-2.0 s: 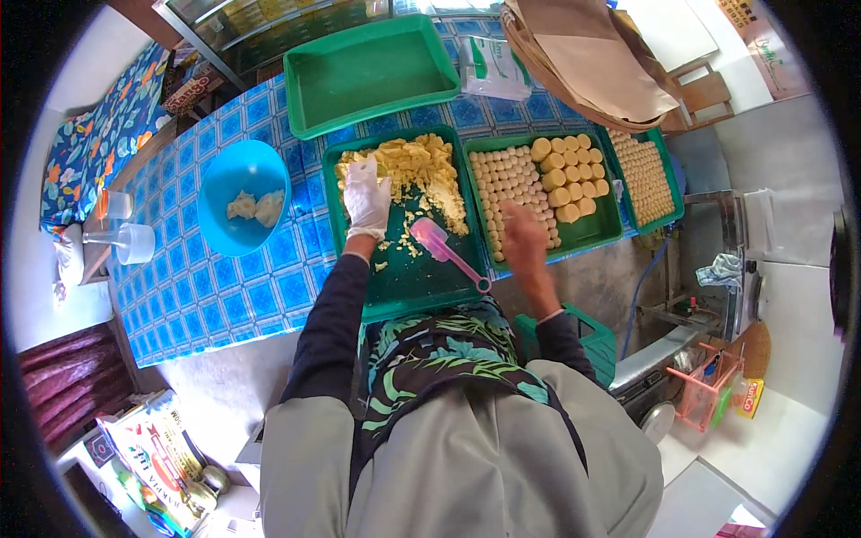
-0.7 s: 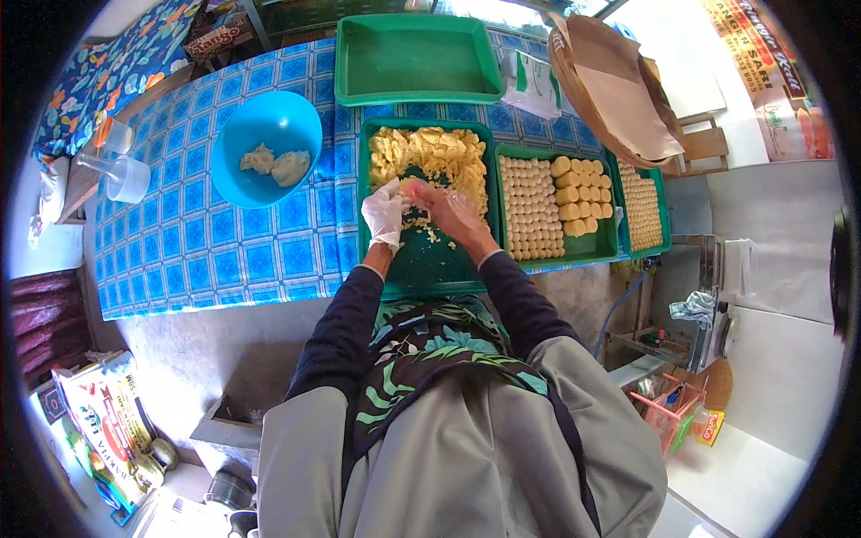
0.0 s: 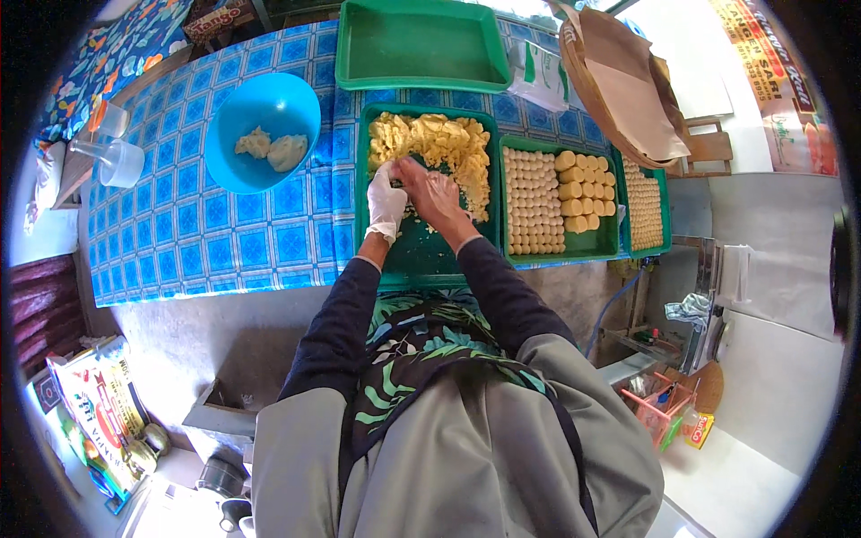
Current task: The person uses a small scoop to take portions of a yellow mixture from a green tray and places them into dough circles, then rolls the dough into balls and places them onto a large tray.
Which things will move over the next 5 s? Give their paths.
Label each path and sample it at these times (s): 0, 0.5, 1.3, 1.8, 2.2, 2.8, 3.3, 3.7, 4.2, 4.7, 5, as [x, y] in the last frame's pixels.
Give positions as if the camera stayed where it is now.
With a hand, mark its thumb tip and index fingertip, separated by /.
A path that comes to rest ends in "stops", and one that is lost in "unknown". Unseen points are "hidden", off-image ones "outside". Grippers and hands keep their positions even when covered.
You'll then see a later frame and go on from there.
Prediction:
pink plastic spatula scoop: [418, 183] [431, 192] [455, 208] [422, 193] [444, 215] [448, 221] [452, 225] [455, 229] [455, 229] [455, 229] [448, 223]
small ring mold: [397, 183] [401, 184] [414, 185] [398, 188] [412, 182] [415, 186] [404, 226] [397, 201] [396, 200] [406, 207] [400, 228]
molded yellow filling disc: hidden hidden hidden hidden [414, 178] [417, 183] [410, 185] [537, 199] [595, 221] stops
left hand: [403, 186]/[395, 162] [402, 187]/[391, 160] [419, 196]/[412, 174] [401, 197]/[393, 166] [409, 196]/[410, 164] [418, 190]/[409, 180] [408, 233]/[399, 222] [410, 209]/[399, 191] [404, 211]/[395, 188] [411, 215]/[403, 192] [407, 235]/[395, 214]
right hand: [407, 182]/[404, 171] [431, 201]/[416, 175] [452, 207]/[447, 193] [425, 202]/[409, 175] [445, 224]/[434, 198] [408, 184]/[429, 187] [408, 193]/[412, 176] [532, 199]/[547, 191] [602, 229]/[606, 223] [507, 232]/[507, 216] [461, 240]/[458, 223]

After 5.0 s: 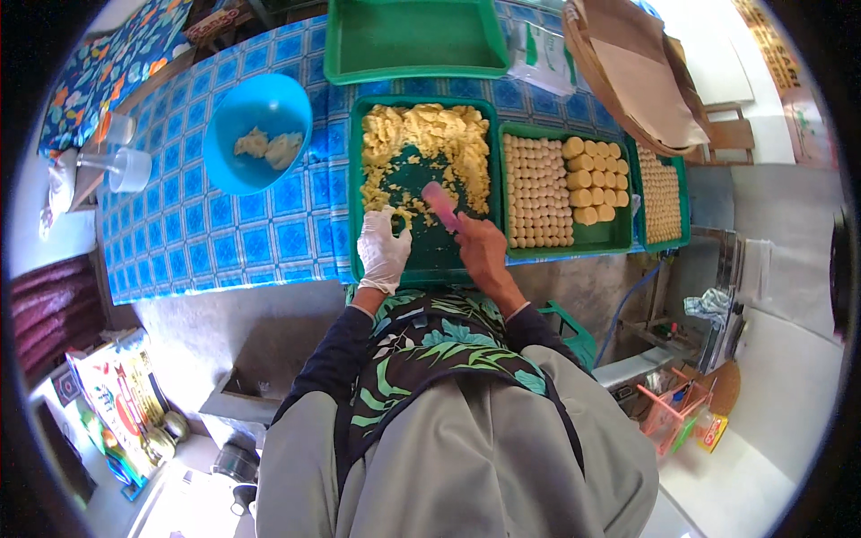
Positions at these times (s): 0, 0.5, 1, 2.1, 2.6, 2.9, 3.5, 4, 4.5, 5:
pink plastic spatula scoop: [448, 215] [399, 167] [482, 222] [420, 207] [451, 186] [437, 191] [441, 193] [415, 200] [445, 204] [416, 195]
small ring mold: [398, 222] [397, 229] [410, 206] [406, 195] [412, 192] [410, 191] [400, 209] [394, 197] [410, 196] [395, 195]
left hand: [405, 229]/[393, 208] [407, 233]/[366, 208] [416, 215]/[403, 174] [416, 199]/[414, 174] [418, 201]/[408, 168] [419, 201]/[401, 168] [397, 209]/[384, 172] [395, 204]/[379, 170] [405, 190]/[406, 172] [402, 205]/[396, 172]
right hand: [462, 233]/[459, 216] [424, 166]/[416, 165] [488, 233]/[492, 225] [425, 236]/[425, 219] [458, 191]/[460, 189] [441, 199]/[439, 197] [447, 209]/[442, 185] [420, 209]/[407, 183] [443, 202]/[443, 189] [419, 209]/[405, 179]

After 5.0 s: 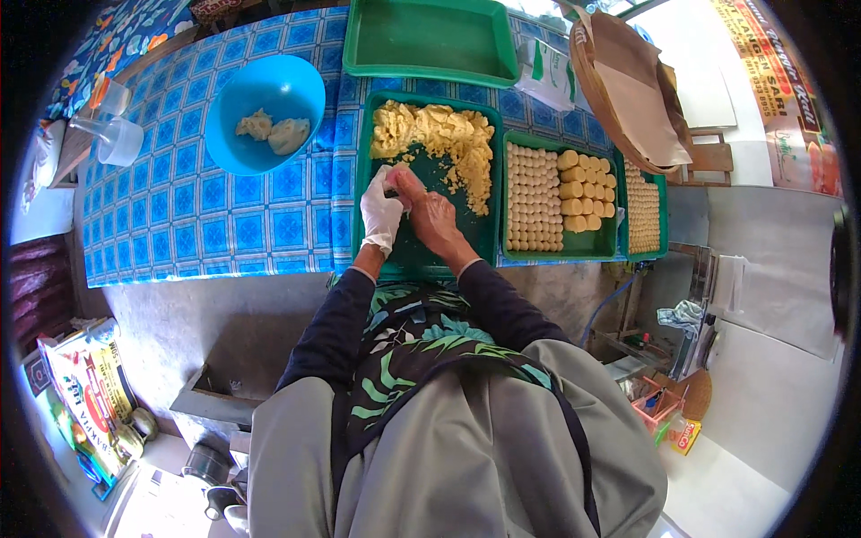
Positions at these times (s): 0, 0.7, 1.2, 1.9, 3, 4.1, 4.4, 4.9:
pink plastic spatula scoop: [414, 194] [446, 214] [410, 207] [441, 223] [484, 225] [484, 225] [484, 225] [459, 191]
small ring mold: [391, 192] [408, 190] [391, 199] [401, 193] [387, 219] [407, 169] stops
molded yellow filling disc: hidden [409, 190] [406, 191] [402, 193] [413, 195] [588, 221] stops
left hand: [398, 203]/[393, 170] [403, 196]/[417, 173] [391, 199]/[387, 171] [402, 204]/[412, 183] [395, 228]/[388, 207] [416, 176]/[408, 152] [427, 144]/[425, 125] [417, 181]/[405, 154]
right hand: [414, 208]/[403, 178] [448, 220]/[433, 199] [408, 213]/[390, 195] [446, 235]/[427, 211] [415, 203]/[420, 179] [585, 224]/[598, 205] [483, 216]/[478, 195] [450, 217]/[443, 187]

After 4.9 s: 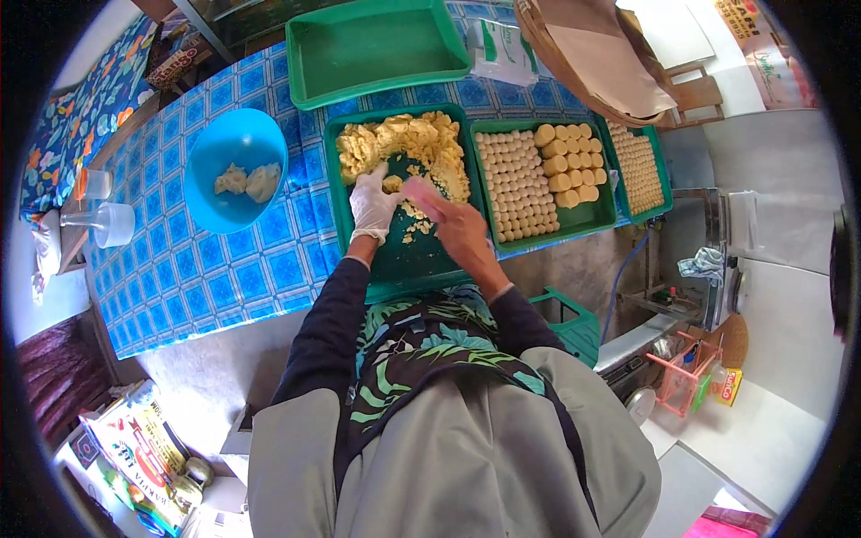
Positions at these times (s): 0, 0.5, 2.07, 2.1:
pink plastic spatula scoop: [430, 204] [393, 201] [406, 202] [416, 201]
left hand: [403, 192]/[386, 168] [384, 196]/[370, 167] stops
right hand: [441, 222]/[428, 194] [403, 203]/[392, 184] [408, 194]/[397, 175] [412, 195]/[402, 178]

